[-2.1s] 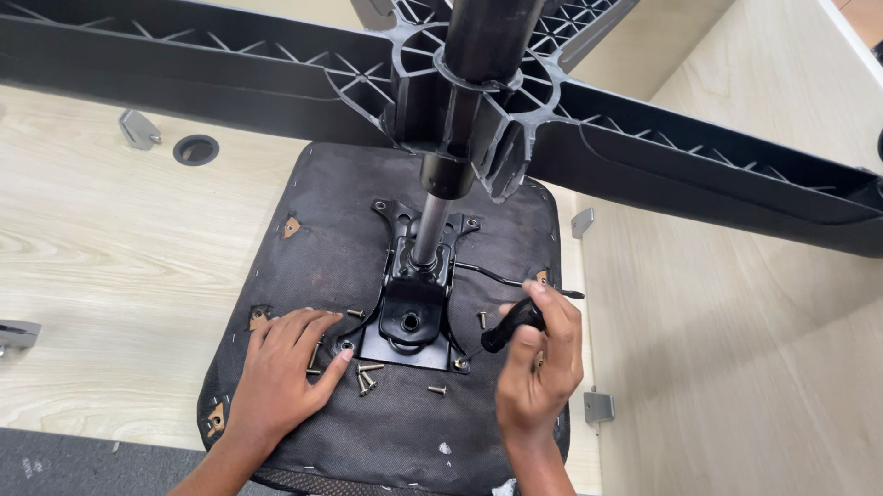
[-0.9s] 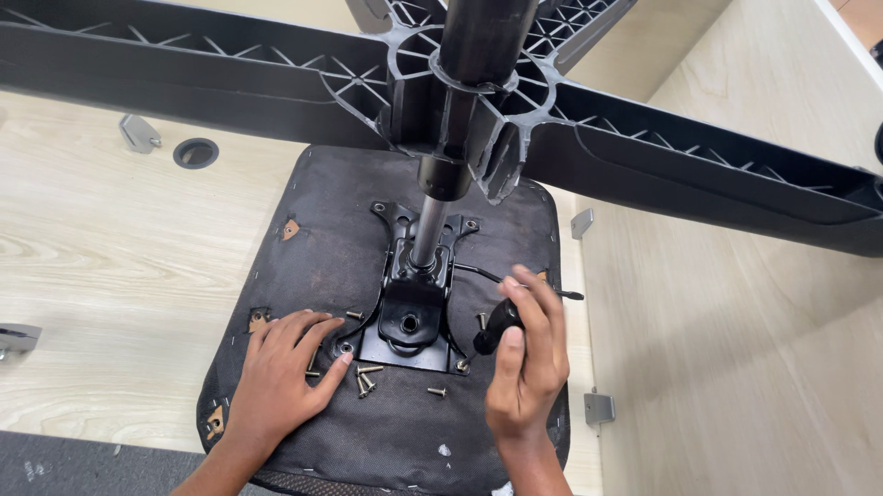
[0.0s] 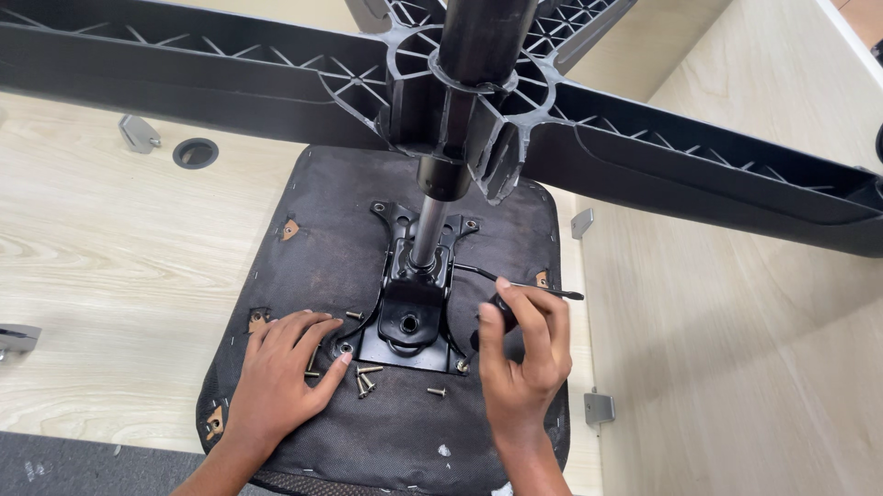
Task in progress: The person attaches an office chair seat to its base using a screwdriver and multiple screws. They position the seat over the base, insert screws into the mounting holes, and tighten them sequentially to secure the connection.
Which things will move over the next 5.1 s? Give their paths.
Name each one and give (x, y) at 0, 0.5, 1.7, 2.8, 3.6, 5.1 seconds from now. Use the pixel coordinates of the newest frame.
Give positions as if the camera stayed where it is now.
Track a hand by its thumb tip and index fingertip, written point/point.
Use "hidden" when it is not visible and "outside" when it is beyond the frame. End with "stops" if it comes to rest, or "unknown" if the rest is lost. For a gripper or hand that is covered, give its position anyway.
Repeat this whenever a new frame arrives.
right hand: (487, 305)/(499, 284) (475, 305)/(493, 279) (478, 313)/(498, 287) (496, 312)/(506, 286) (507, 322)/(510, 294) (473, 313)/(498, 288)

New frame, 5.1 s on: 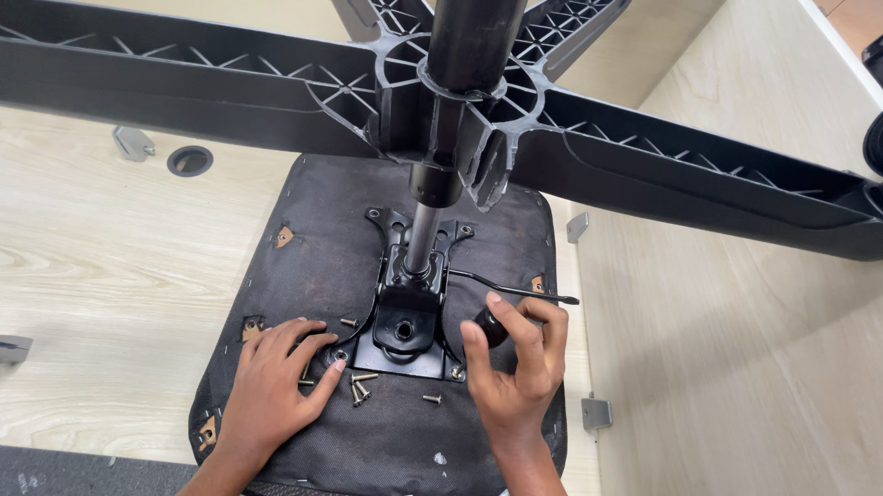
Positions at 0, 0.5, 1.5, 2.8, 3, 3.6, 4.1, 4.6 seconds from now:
right hand: (467, 318)/(492, 293) (492, 337)/(496, 309) (470, 316)/(489, 291) (499, 330)/(492, 295) (474, 316)/(495, 294) (501, 324)/(497, 290) (473, 320)/(487, 296) (473, 319)/(491, 303)

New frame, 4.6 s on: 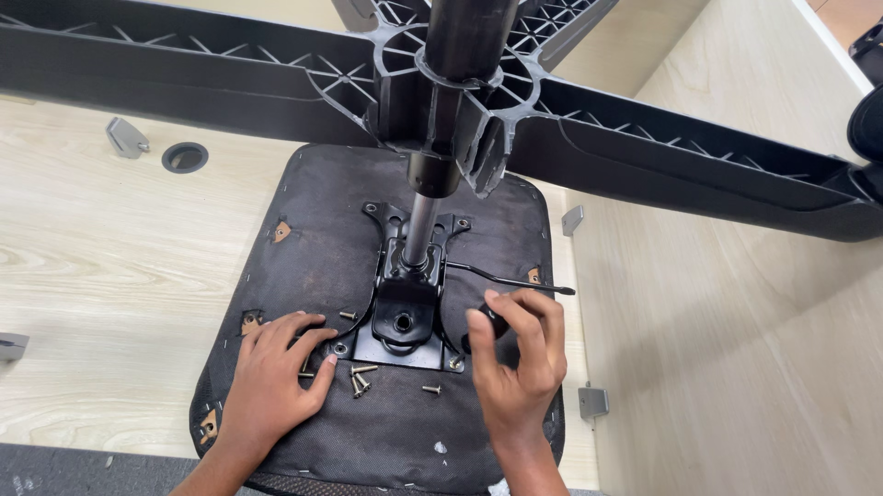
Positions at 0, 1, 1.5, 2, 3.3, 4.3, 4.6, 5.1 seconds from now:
black-handled screwdriver: (487, 324) (474, 324) (482, 321) (479, 319) (515, 316) (370, 338) (346, 350) (364, 352)
silver screw: (348, 316) (348, 316) (348, 316) (348, 316) (348, 316) (348, 316) (324, 336) (333, 354)
left hand: (331, 359)/(330, 335) (331, 360)/(330, 336) (331, 358)/(330, 335) (325, 351)/(325, 322) (342, 359)/(341, 319) (326, 350)/(328, 329) (320, 347)/(321, 320) (330, 358)/(328, 333)
right hand: (473, 311)/(490, 294) (490, 327)/(483, 300) (493, 315)/(499, 296) (484, 309)/(491, 293) (553, 280)/(544, 259) (347, 343)/(350, 322) (331, 351)/(336, 336) (346, 359)/(349, 348)

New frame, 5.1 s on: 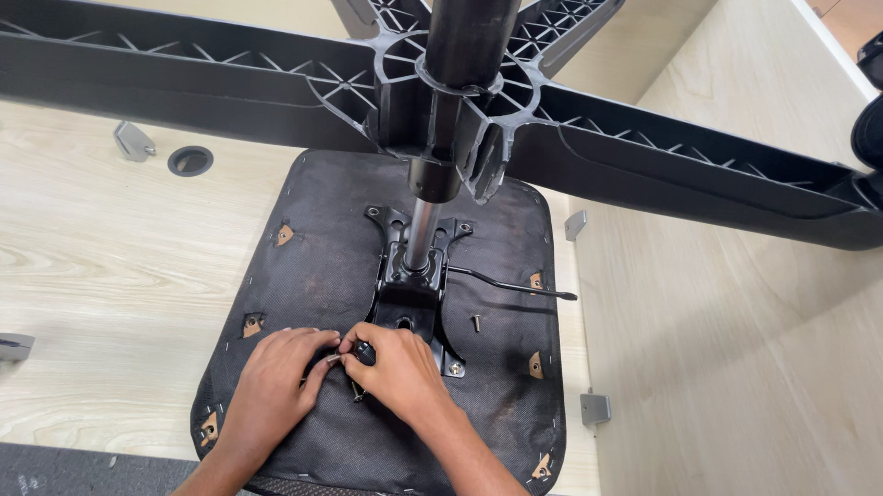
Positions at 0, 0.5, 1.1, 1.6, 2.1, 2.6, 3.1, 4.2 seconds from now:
black-handled screwdriver: (366, 354) (462, 421) (367, 349) (365, 352) (363, 351) (364, 350) (365, 349) (460, 430)

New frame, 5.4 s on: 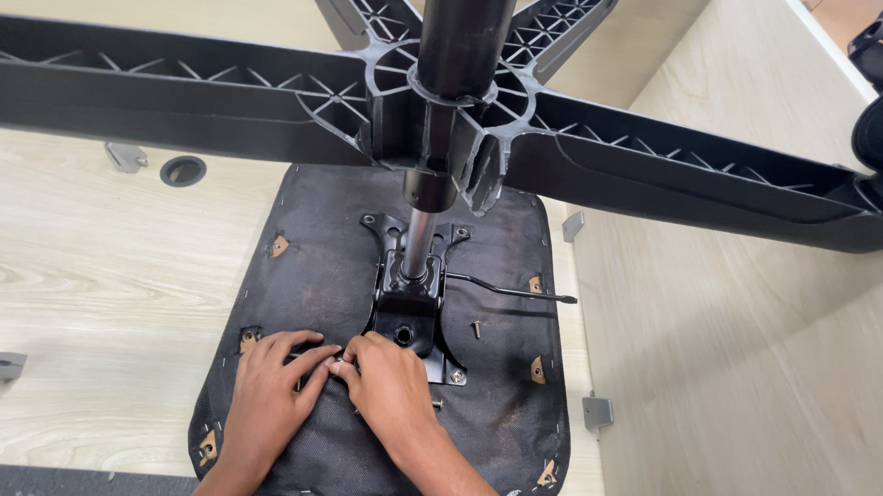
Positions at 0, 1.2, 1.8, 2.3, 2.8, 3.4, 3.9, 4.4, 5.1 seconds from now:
black-handled screwdriver: hidden hidden (456, 441) (459, 442) (461, 445) (457, 438) (456, 443) (456, 449) (379, 314)
right hand: (330, 363)/(351, 363) (333, 356)/(346, 355) (332, 370)/(341, 355) (331, 375)/(338, 359) (328, 372)/(337, 359) (333, 373)/(338, 358) (326, 366)/(342, 353) (328, 367)/(343, 354) (370, 316)/(366, 276)

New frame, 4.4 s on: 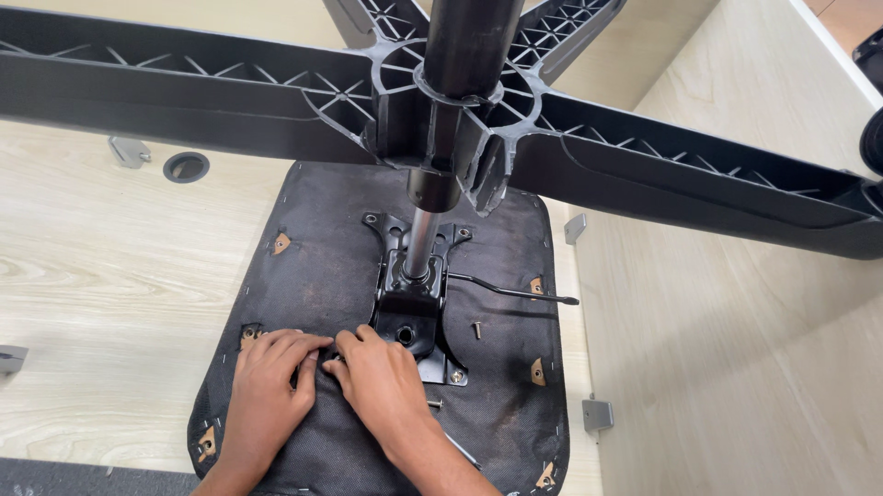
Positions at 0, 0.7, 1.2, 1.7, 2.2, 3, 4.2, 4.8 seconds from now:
black-handled screwdriver: (457, 446) (381, 310) (384, 289) (389, 300) (385, 303) (320, 326) (327, 310) (330, 305)
left hand: (315, 354)/(322, 342) (341, 367)/(330, 356) (342, 369)/(336, 351) (343, 369)/(339, 349) (342, 370)/(336, 349) (332, 373)/(321, 355) (334, 371)/(326, 349) (336, 372)/(328, 356)
right hand: (329, 364)/(344, 351) (371, 313)/(368, 273) (357, 268)/(362, 261) (367, 279)/(374, 277) (362, 288)/(367, 284) (288, 330)/(299, 291) (308, 313)/(297, 277) (298, 305)/(300, 271)

